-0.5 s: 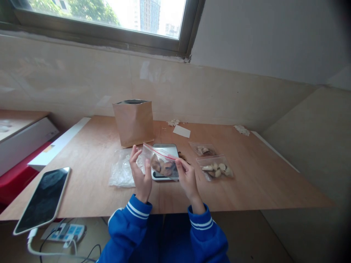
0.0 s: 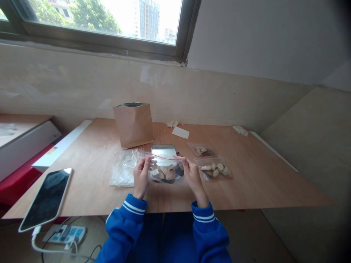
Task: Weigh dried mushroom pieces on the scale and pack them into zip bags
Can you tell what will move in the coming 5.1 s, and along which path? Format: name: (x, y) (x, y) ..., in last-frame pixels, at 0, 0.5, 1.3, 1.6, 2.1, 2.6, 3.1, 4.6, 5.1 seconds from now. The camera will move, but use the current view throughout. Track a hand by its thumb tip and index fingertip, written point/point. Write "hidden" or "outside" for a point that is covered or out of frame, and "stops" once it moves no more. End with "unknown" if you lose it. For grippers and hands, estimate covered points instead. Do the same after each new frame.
clear zip bag of dried mushroom pieces: (165, 169) (167, 175) (166, 175) (166, 176) (167, 177) stops
left hand: (150, 158)/(155, 159) (152, 163)/(151, 163) (151, 164)/(150, 163) (151, 164)/(151, 164) (155, 166)/(154, 165) (154, 166)/(153, 166) (158, 168)/(157, 166) (161, 171)/(160, 171) (161, 170)/(159, 169)
right hand: (182, 158)/(173, 157) (182, 164)/(182, 169) (186, 165)/(182, 165) (185, 165)/(182, 165) (182, 165)/(181, 164) (183, 165)/(182, 165) (180, 167)/(179, 166) (179, 168)/(177, 168) (177, 169)/(176, 168)

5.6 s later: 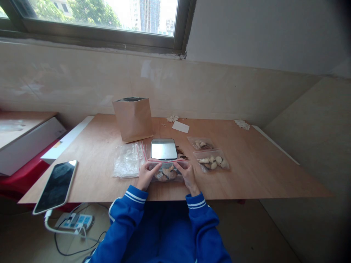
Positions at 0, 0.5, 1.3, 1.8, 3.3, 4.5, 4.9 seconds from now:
clear zip bag of dried mushroom pieces: (167, 172) (166, 173) (160, 175) (159, 174) (156, 174) (214, 170) (211, 159)
left hand: (162, 164)/(161, 163) (161, 164)/(161, 164) (161, 166)/(161, 166) (158, 164)/(160, 164) (141, 159)/(146, 168) (154, 160)/(158, 170) (154, 160)/(158, 170)
right hand: (174, 163)/(173, 164) (173, 165)/(172, 166) (167, 163)/(163, 167) (161, 162)/(161, 166) (172, 163)/(170, 167) (212, 163)/(215, 156) (194, 158)/(190, 148)

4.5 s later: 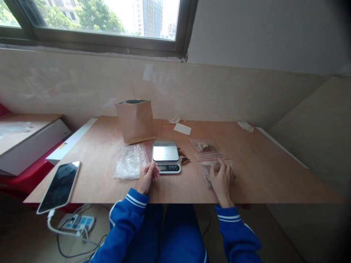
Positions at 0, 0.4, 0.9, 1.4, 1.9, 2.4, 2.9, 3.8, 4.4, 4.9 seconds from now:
clear zip bag of dried mushroom pieces: (216, 172) (210, 160) stops
brown kraft paper pouch: (136, 122) (136, 122) (136, 122) (136, 122) (136, 122) (136, 122) (136, 122) (136, 122) (143, 143) (143, 144)
loose brown dried mushroom pieces: (183, 156) (183, 156) (182, 155) (182, 155) (158, 147) (163, 148) stops
left hand: (155, 162)/(159, 172) (156, 162)/(159, 172) (157, 162)/(160, 172) (157, 163)/(161, 173) (157, 163)/(162, 173) (158, 163)/(162, 174) (141, 151)/(144, 148) (127, 106)/(125, 98) (135, 149)/(131, 143) (135, 155)/(135, 152)
right hand: (214, 165)/(218, 159) (196, 160)/(192, 150) (185, 158)/(181, 155) (190, 158)/(186, 160) (166, 149)/(165, 150) (192, 156)/(194, 150) (203, 159)/(209, 152) (179, 184)/(174, 177) (151, 182)/(146, 165) (144, 154)/(141, 147)

